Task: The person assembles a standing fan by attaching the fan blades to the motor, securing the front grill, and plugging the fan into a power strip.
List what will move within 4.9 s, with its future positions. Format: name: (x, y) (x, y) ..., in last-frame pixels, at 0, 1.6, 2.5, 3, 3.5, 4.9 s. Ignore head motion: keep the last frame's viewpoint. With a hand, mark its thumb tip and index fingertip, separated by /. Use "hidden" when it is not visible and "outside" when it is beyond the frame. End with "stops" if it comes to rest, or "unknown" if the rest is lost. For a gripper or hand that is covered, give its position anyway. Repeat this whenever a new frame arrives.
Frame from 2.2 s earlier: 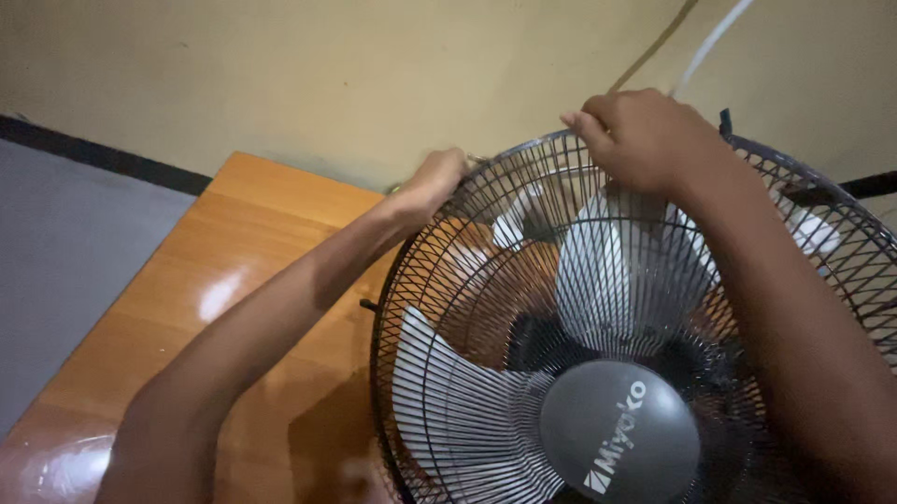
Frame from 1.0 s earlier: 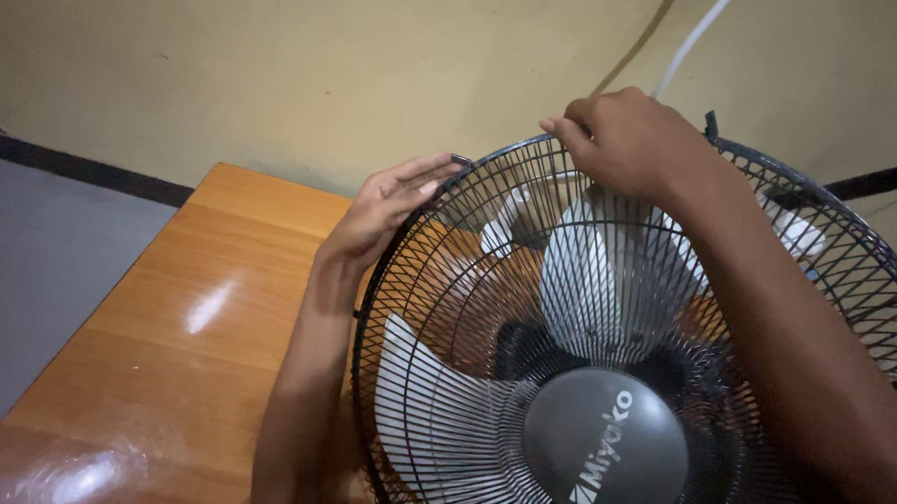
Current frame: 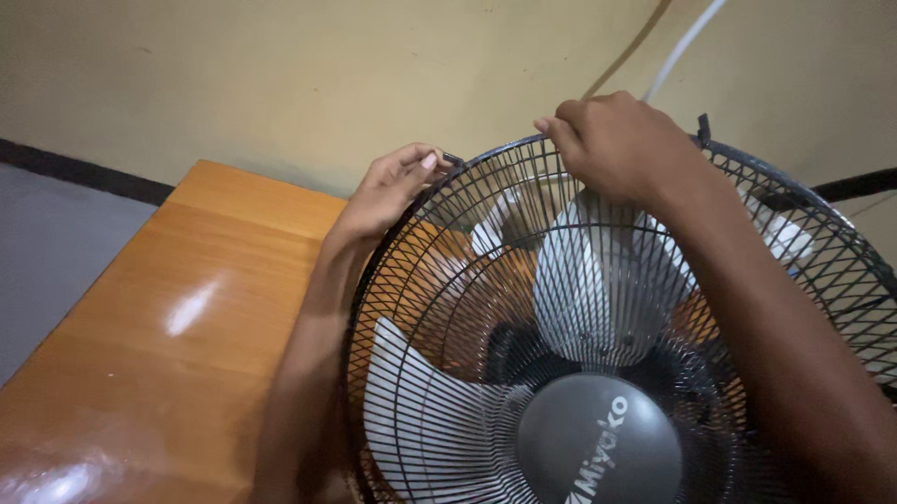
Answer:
black wire front fan grill: (598, 417) (558, 398) (547, 399) (546, 431) (555, 433) (547, 446)
left hand: (436, 159)/(451, 166) outside/(346, 401) outside/(336, 409) (392, 315)/(388, 240) (669, 119)/(634, 133) (647, 139)/(615, 151)

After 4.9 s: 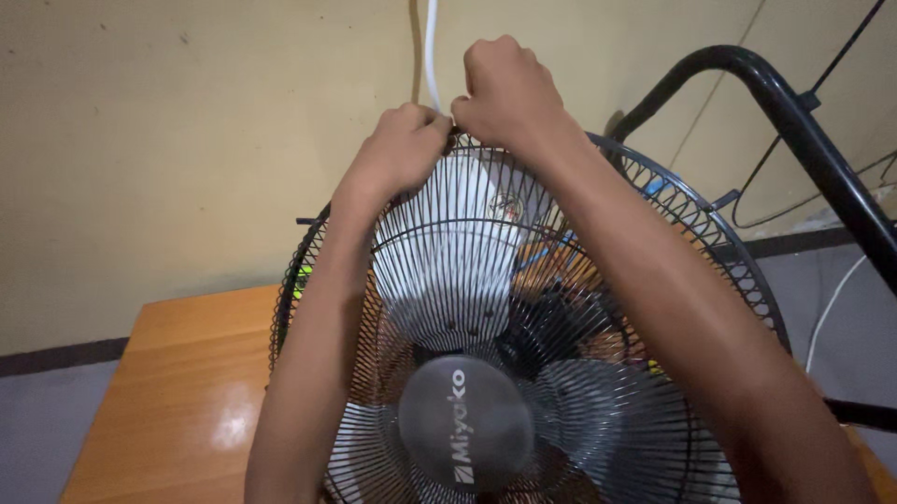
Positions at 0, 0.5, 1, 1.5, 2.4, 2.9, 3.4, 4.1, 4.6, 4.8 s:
black wire front fan grill: (472, 403) (470, 396) (470, 397) (472, 398) (472, 402) (476, 378) (501, 368) (479, 372) (482, 376) (484, 378)
left hand: (444, 119)/(438, 137) (445, 115)/(438, 137) (446, 115)/(439, 133) (447, 117)/(439, 136) (448, 118)/(442, 130) (451, 93)/(436, 114) (715, 123)/(677, 120) (672, 142)/(641, 144) (668, 139)/(643, 136) (669, 138)/(642, 134)
right hand: (474, 105)/(486, 97) (471, 109)/(474, 97) (472, 109)/(475, 98) (470, 106)/(483, 97) (470, 95)/(493, 85) (695, 87)/(718, 94) (720, 166)/(729, 167) (725, 172)/(723, 183) (737, 175)/(726, 179) (735, 174)/(725, 178)

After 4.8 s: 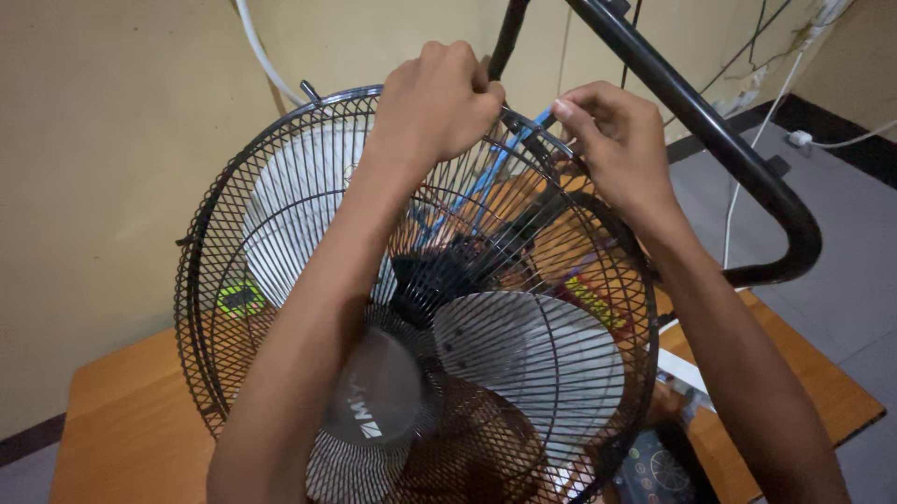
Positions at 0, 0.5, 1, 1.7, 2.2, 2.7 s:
black wire front fan grill: (384, 364) (382, 365) (384, 363) (387, 361) (420, 360) (432, 358)
left hand: (493, 87)/(473, 88) (490, 90)/(473, 91) (494, 88)/(476, 90) (487, 71)/(466, 86) (630, 186)/(599, 177) (619, 179)/(588, 188)
right hand: (557, 108)/(555, 114) (547, 95)/(547, 107) (554, 95)/(556, 112) (673, 194)/(608, 187) (701, 207)/(615, 211) (703, 200)/(609, 217)

